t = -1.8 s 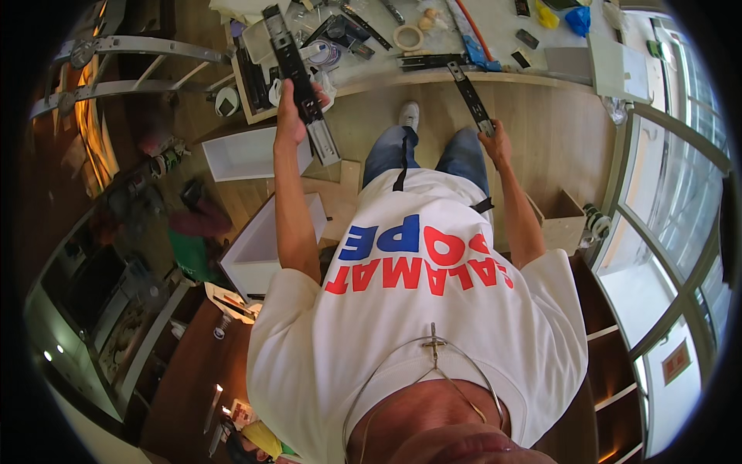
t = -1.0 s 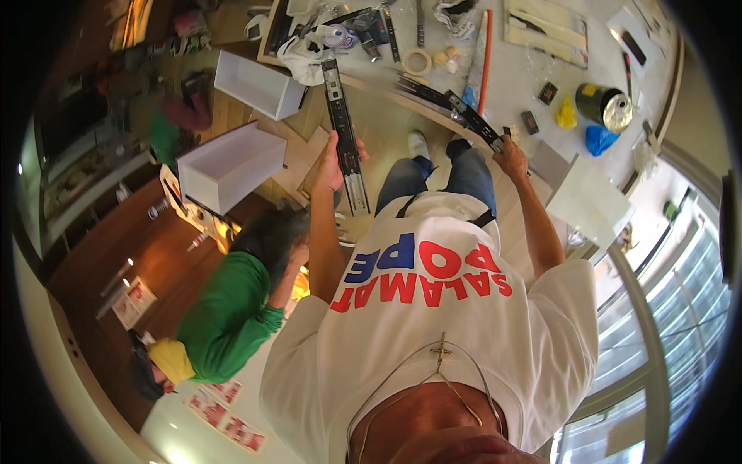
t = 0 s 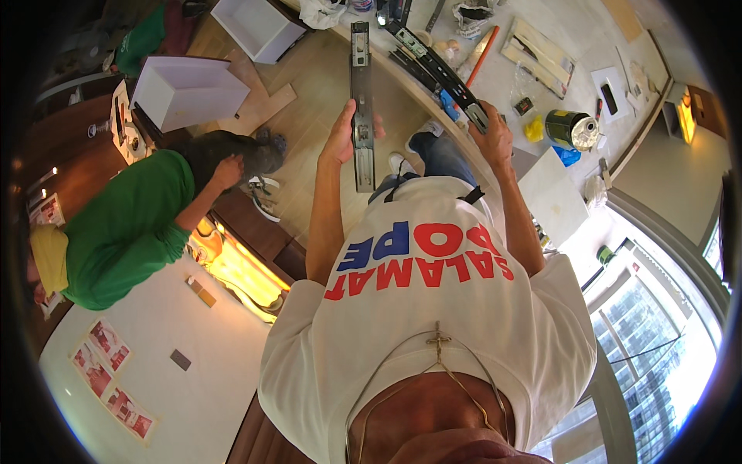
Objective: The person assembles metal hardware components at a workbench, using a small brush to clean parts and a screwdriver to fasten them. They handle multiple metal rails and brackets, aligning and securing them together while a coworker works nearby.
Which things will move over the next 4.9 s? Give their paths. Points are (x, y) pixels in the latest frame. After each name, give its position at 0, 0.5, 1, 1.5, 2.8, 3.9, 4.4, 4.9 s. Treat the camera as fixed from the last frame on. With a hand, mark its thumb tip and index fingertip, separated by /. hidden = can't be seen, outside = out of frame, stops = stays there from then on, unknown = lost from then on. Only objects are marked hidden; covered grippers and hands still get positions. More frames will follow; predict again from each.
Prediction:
black and silver drawer slide: (363, 107) (357, 130) (367, 143) (375, 141) (368, 171) (396, 165) (396, 168) (398, 160)
black and silver drawer slide: (445, 77) (438, 98) (444, 107) (449, 115) (441, 122) (485, 130) (501, 120) (503, 145)
left hand: (349, 100)/(371, 108) (343, 125)/(367, 129) (357, 138)/(373, 151) (367, 141)/(376, 156) (357, 158)/(372, 169) (394, 175)/(400, 167) (396, 168)/(404, 159) (401, 154)/(411, 145)
right hand: (472, 124)/(481, 103) (469, 146)/(477, 126) (467, 156)/(477, 136) (468, 161)/(481, 141) (466, 171)/(477, 150) (483, 181)/(501, 167) (489, 175)/(510, 165) (489, 160)/(494, 155)

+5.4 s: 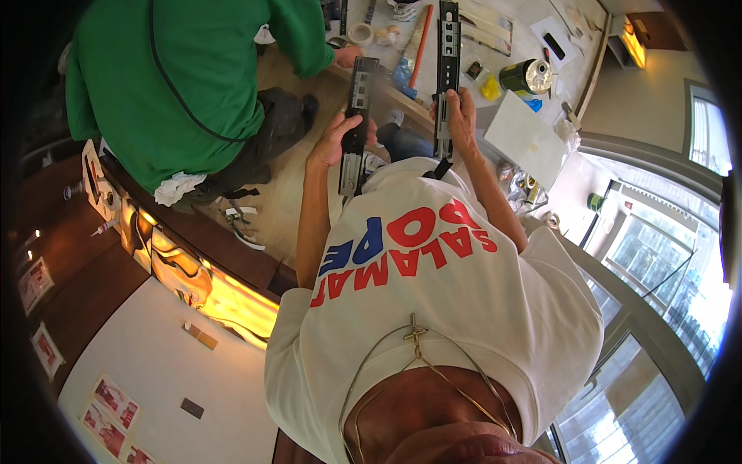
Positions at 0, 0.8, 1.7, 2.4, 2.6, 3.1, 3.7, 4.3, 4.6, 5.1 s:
black and silver drawer slide: (355, 125) (350, 114) (340, 103) (321, 102) (320, 93) (329, 50) (336, 34) (341, 44) (347, 54) (353, 59)
black and silver drawer slide: (446, 79) (422, 82) (440, 83) (450, 75) (447, 79) (442, 50) (436, 58) (438, 58) stops
left hand: (358, 117)/(364, 111) (350, 100)/(357, 97) (335, 88)/(349, 98) (317, 88)/(326, 96) (313, 76)/(325, 88) (331, 45)/(336, 51) (338, 29)/(344, 42) (343, 40)/(347, 56) (348, 50)/(350, 64) (353, 56)/(354, 70)
right hand: (450, 90)/(446, 96) (425, 85)/(427, 100) (443, 84)/(440, 95) (452, 72)/(451, 85) (448, 72)/(448, 87) (443, 46)/(449, 57) (437, 54)/(442, 65) (438, 54)/(442, 65) stops

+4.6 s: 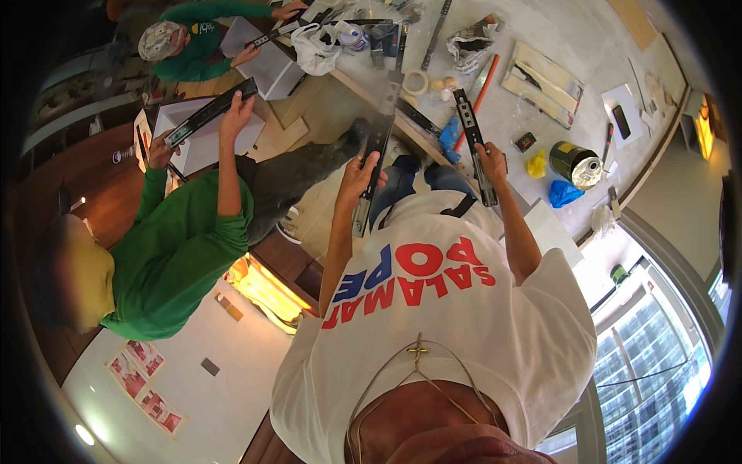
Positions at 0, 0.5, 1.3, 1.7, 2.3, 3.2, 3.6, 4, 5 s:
black and silver drawer slide: (377, 153) (382, 159) (384, 159) (384, 157) (413, 148) (433, 138) (431, 132) (430, 119) (432, 97)
black and silver drawer slide: (478, 147) (482, 148) (484, 157) (481, 152) (489, 159) (492, 153) (493, 143) (500, 141) (514, 124)
left hand: (378, 153)/(380, 162) (382, 160)/(384, 168) (384, 163)/(386, 165) (384, 163)/(387, 165) (412, 153)/(411, 156) (430, 142)/(431, 157) (429, 133)/(429, 148) (433, 119)/(429, 124) (427, 108)/(419, 102)
right hand: (476, 144)/(481, 153) (482, 146)/(487, 154) (484, 155)/(489, 165) (481, 151)/(486, 160) (489, 157)/(493, 167) (493, 152)/(497, 160) (494, 143)/(497, 150) (501, 141)/(503, 148) (515, 130)/(513, 139)

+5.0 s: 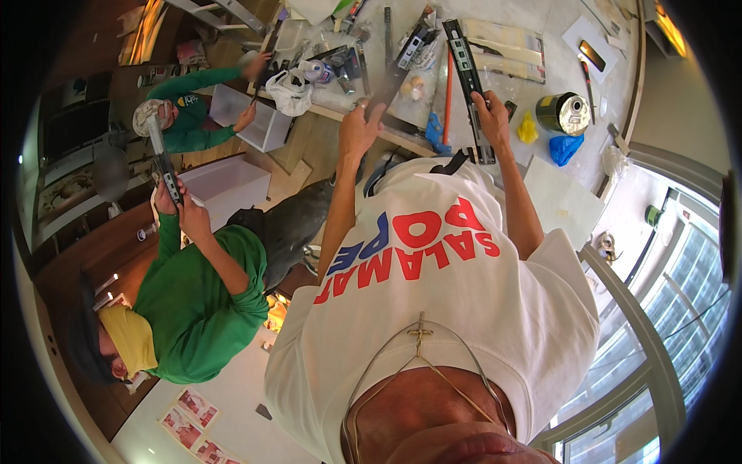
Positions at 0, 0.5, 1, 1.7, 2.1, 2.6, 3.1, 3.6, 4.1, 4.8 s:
black and silver drawer slide: (386, 95) (366, 91) (341, 94) (320, 100) (296, 128) (317, 155) (328, 143) (325, 117) (314, 114) (310, 109)
black and silver drawer slide: (472, 90) (451, 69) (432, 69) (422, 81) (466, 85) (462, 105) (447, 97) (464, 105) (443, 90) (443, 90)
left hand: (382, 106)/(378, 105) (365, 99)/(367, 109) (342, 94)/(350, 104) (317, 95)/(329, 102) (293, 123)/(305, 129) (314, 150)/(327, 157) (326, 140)/(336, 149) (323, 118)/(331, 123) (311, 116)/(320, 120) (308, 111)/(317, 114)
right hand: (474, 95)/(478, 106) (458, 80)/(469, 87) (435, 68)/(443, 75) (418, 71)/(427, 79) (467, 83)/(470, 93) (464, 98)/(462, 106) (445, 106)/(446, 110) (462, 110)/(464, 114) (385, 54)/(386, 49) (328, 50)/(328, 47)

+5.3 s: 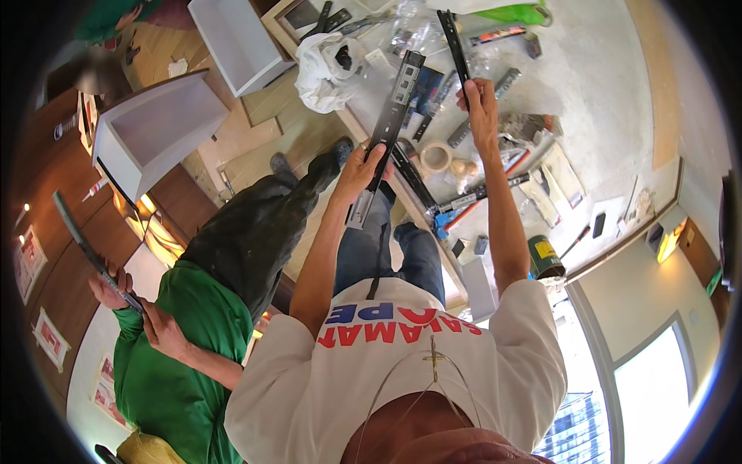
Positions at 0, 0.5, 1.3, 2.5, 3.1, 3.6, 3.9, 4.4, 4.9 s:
black and silver drawer slide: (386, 137) (466, 244) (461, 339) (471, 325) (467, 334) (473, 339) (472, 333) (469, 328) (467, 323)
thin black inner slide rail: (460, 64) (561, 283) (537, 349) (531, 350) (561, 325) (578, 303) (567, 303) (538, 310) (532, 301)
left hand: (383, 146)/(389, 152) (450, 258)/(445, 252) (478, 341)/(459, 334) (484, 325)/(481, 316) (490, 336)/(484, 324) (488, 340)/(479, 332) (488, 335)/(481, 324) (488, 327)/(482, 318) (490, 328)/(488, 304)
right hand: (468, 86)/(467, 86) (559, 281)/(569, 274) (544, 343)/(547, 341) (539, 344)/(538, 338) (574, 326)/(580, 312) (593, 304)/(598, 293) (583, 305)/(590, 289) (557, 309)/(562, 296) (549, 301)/(554, 283)

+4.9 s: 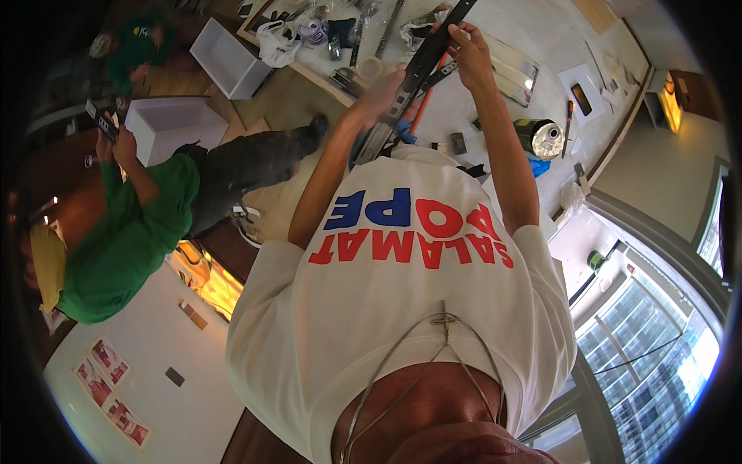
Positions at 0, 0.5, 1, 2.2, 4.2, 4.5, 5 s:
black and silver drawer slide: (397, 102) (396, 100) (406, 98) (422, 117) (421, 106) (422, 105) (409, 104)
thin black inner slide rail: (439, 41) (426, 50) (436, 59) (450, 96) (435, 95) (437, 87) (459, 92)
left hand: (404, 69)/(413, 82) (400, 66)/(415, 86) (418, 87)/(417, 92) (441, 104)/(440, 108) (425, 82)/(437, 96) (421, 83)/(435, 97) (400, 91)/(422, 104)
right hand: (452, 28)/(451, 23) (434, 44)/(438, 35) (466, 16)/(463, 13) (482, 63)/(479, 59) (456, 60)/(461, 56) (471, 43)/(465, 42) (479, 67)/(464, 67)

